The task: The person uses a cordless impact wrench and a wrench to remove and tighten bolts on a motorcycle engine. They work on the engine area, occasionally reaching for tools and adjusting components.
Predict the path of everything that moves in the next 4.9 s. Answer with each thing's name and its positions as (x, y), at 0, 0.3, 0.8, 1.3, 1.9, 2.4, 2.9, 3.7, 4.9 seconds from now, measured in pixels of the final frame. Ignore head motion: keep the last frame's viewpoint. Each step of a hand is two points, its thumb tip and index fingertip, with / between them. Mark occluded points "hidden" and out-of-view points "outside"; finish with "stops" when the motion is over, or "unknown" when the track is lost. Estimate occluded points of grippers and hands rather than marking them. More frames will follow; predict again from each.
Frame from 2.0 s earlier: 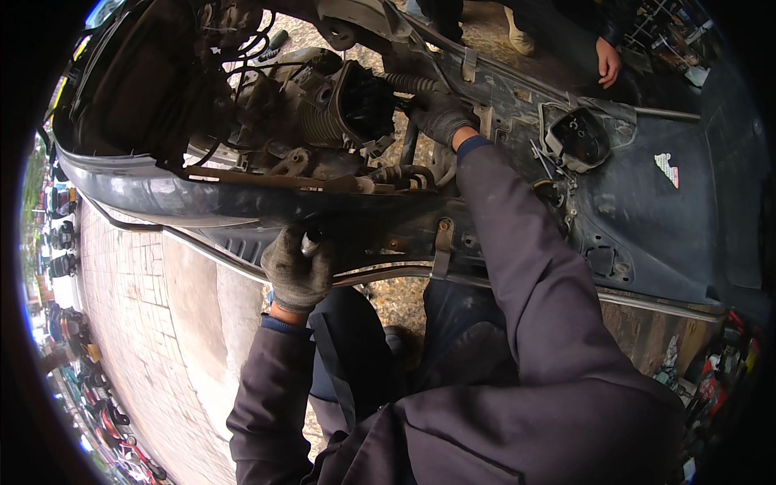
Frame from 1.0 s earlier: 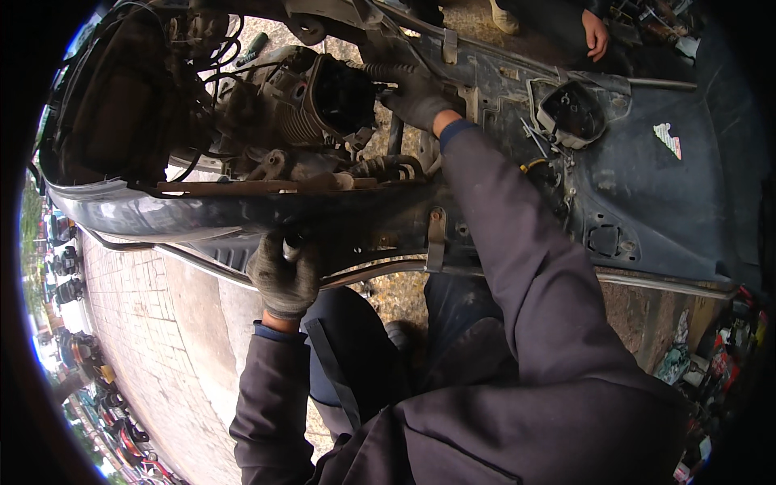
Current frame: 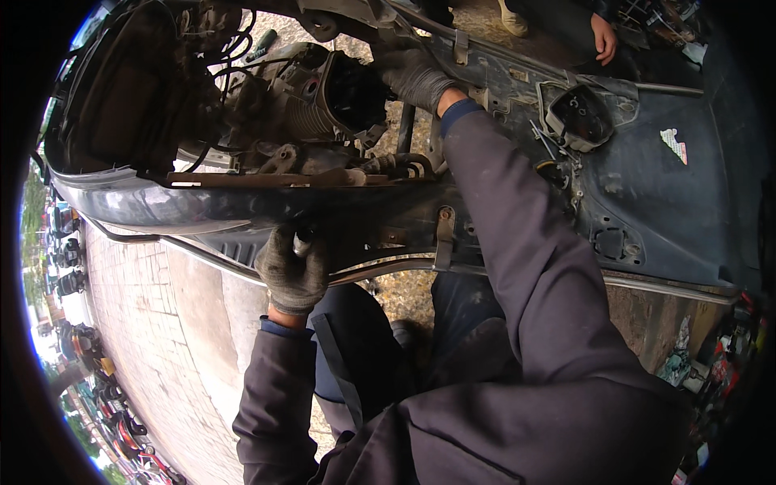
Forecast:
silver deep socket: (302, 241) (301, 241) (300, 240) (299, 232) (299, 233) (300, 230) (305, 232) (308, 229) (318, 267)
left hand: (313, 237)/(305, 221) (316, 238)/(307, 222) (313, 236)/(305, 220) (309, 231)/(301, 221) (309, 232)/(303, 218) (310, 230)/(301, 217) (316, 229)/(307, 214) (316, 228)/(308, 218) (330, 258)/(317, 246)
right hand: (379, 74)/(372, 65) (386, 77)/(375, 66) (406, 85)/(389, 73) (448, 213)/(443, 207) (458, 222)/(456, 217) (459, 224)/(456, 220) (455, 223)/(455, 216) (456, 220)/(458, 217) (464, 234)/(464, 229)

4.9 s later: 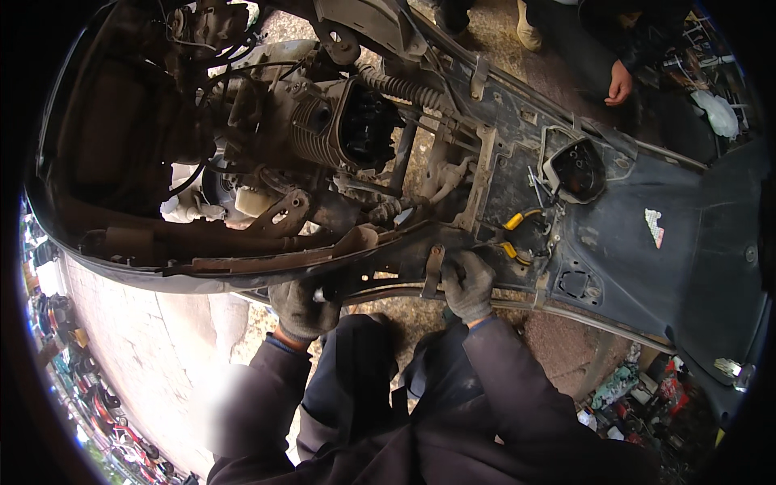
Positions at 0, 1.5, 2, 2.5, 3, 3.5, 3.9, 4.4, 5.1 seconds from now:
left hand: (332, 286)/(320, 276) (420, 436)/(410, 447) outside (631, 480)/(627, 479) (685, 411)/(684, 409) (696, 402)/(692, 396) (697, 402)/(698, 393) (691, 414)/(688, 411) (692, 414)/(691, 413)
right hand: (449, 264)/(450, 259) outside/(507, 484) outside outside outside (599, 483)/(598, 483) outside outside outside

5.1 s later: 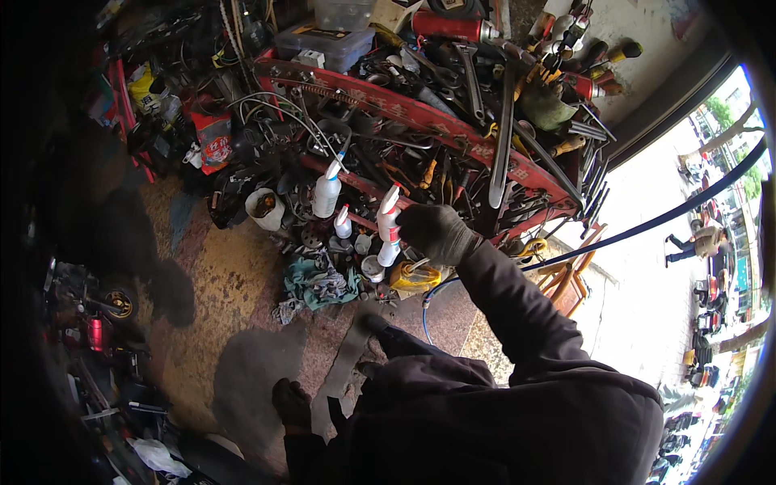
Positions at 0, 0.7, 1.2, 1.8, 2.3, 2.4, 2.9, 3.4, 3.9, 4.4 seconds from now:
silver deep socket: hidden hidden (307, 419) outside outside outside outside outside outside outside
yellow-handled ratchet wrench: hidden hidden (428, 20) outside outside outside outside outside outside outside
left hand: (287, 381)/(290, 383) (284, 398)/(287, 391) (290, 422)/(278, 414) outside outside outside outside outside/(506, 481) outside outside
right hand: (419, 231)/(415, 227) (424, 55)/(438, 52) (448, 45)/(446, 37) outside outside outside outside outside outside outside

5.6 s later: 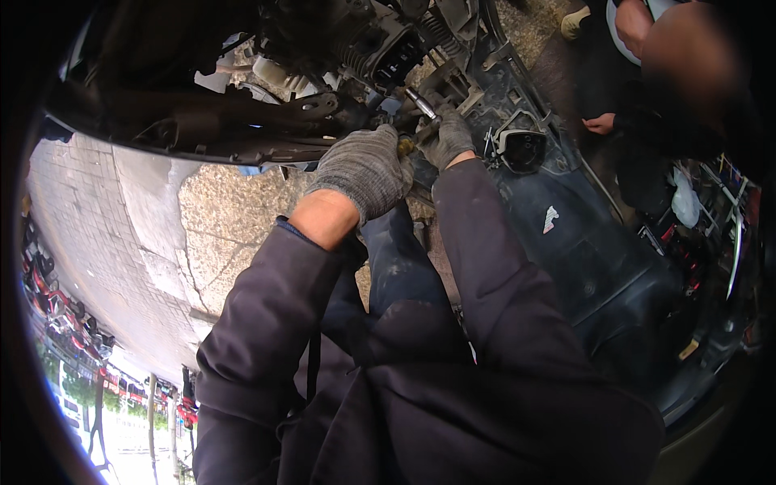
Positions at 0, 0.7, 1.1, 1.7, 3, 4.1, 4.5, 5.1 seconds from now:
silver deep socket: (420, 103) (415, 97) (412, 95) (406, 99) (406, 97) (409, 89) stops
yellow-handled ratchet wrench: (410, 142) (410, 146) (398, 149) (387, 162) (393, 161) (385, 152) (394, 162) (394, 162)
left hand: (406, 162)/(383, 144) (402, 174)/(375, 155) (400, 170)/(371, 152) (369, 189)/(351, 180) (379, 191)/(366, 185) (356, 188)/(347, 179) (375, 200)/(361, 188) (269, 192)/(268, 172)
right hand: (438, 98)/(432, 102) (432, 94)/(426, 101) (430, 95)/(421, 102) (418, 101)/(417, 101) (416, 110)/(422, 96) (423, 101)/(422, 98) (416, 108)/(424, 100) (420, 108)/(421, 112)

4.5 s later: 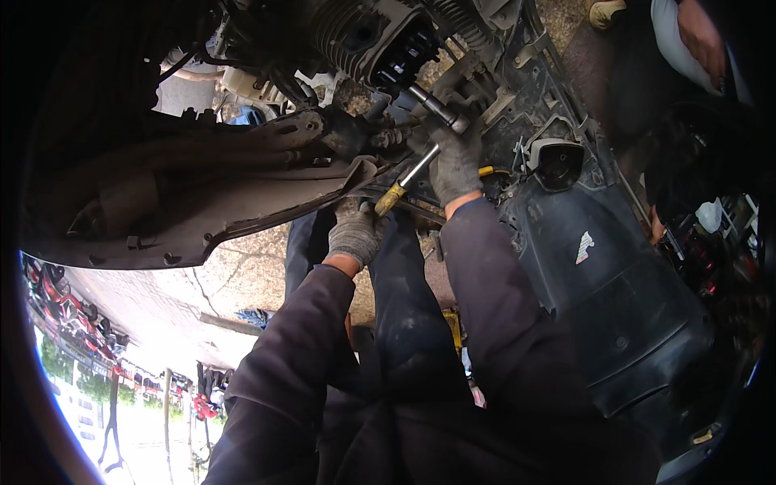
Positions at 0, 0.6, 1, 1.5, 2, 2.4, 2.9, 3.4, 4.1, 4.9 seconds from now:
silver deep socket: (422, 96) (424, 92) (424, 91) (424, 94) (424, 90) (381, 205) (362, 241) (423, 191) (452, 199) (458, 151)
yellow-handled ratchet wrench: (406, 181) (405, 187) (433, 170) (392, 166) (396, 181) (401, 265) (414, 243) (429, 242) stops
teal cordless impact wrench: hidden hidden hidden (403, 225) (403, 225) (403, 225) (403, 225) (395, 188) (459, 264) (462, 209)
left hand: (384, 224)/(368, 209) (239, 269)/(236, 236) (59, 246)/(42, 226) (72, 185)/(52, 179) (63, 197)/(43, 187) (178, 256)/(142, 225) (362, 245)/(366, 230) (416, 196)/(432, 184) (442, 202)/(453, 193) (464, 120)/(465, 122)
right hand: (431, 119)/(442, 106) (437, 118)/(439, 123) (431, 113)/(453, 103) (450, 110)/(432, 119) (420, 125)/(429, 119) (396, 239)/(390, 214) (413, 245)/(411, 234) (407, 214)/(414, 213) (451, 260)/(467, 245) (459, 216)/(452, 198)

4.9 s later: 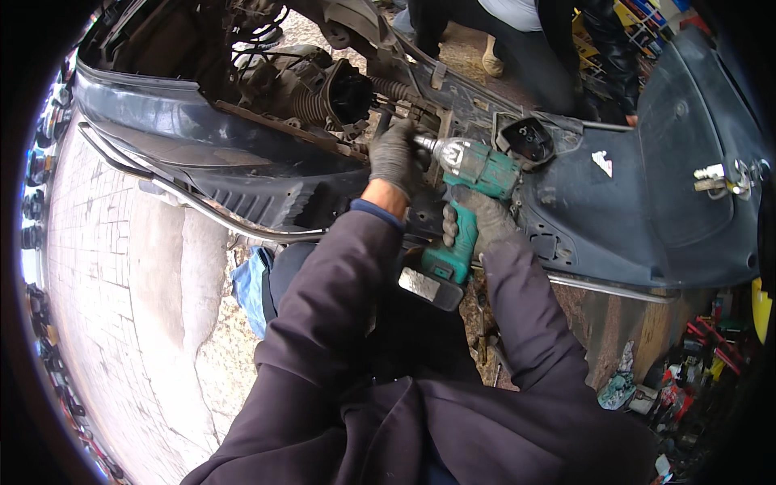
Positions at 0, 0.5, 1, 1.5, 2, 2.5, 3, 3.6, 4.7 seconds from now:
silver deep socket: (421, 141) (387, 116) (380, 119) (388, 116) (426, 133) (537, 151) (549, 166) (552, 179) hidden
teal cordless impact wrench: (467, 206) (447, 166) (450, 169) (455, 165) (484, 199) (555, 219) (550, 239) (539, 248) (464, 318)
left hand: (415, 126)/(417, 127) (394, 112)/(417, 115) (400, 111)/(418, 116) (381, 110)/(394, 109) (421, 126)/(437, 133) (550, 155)/(554, 161) (544, 149)/(546, 154) (540, 154)/(545, 164) (305, 188)/(301, 183)
right hand: (456, 189)/(446, 192) (431, 141)/(427, 152) (429, 148)/(430, 155) (440, 144)/(437, 151) (478, 177)/(467, 184) (548, 192)/(549, 200) (553, 217)/(543, 218) (541, 230)/(527, 228) (456, 312)/(464, 311)

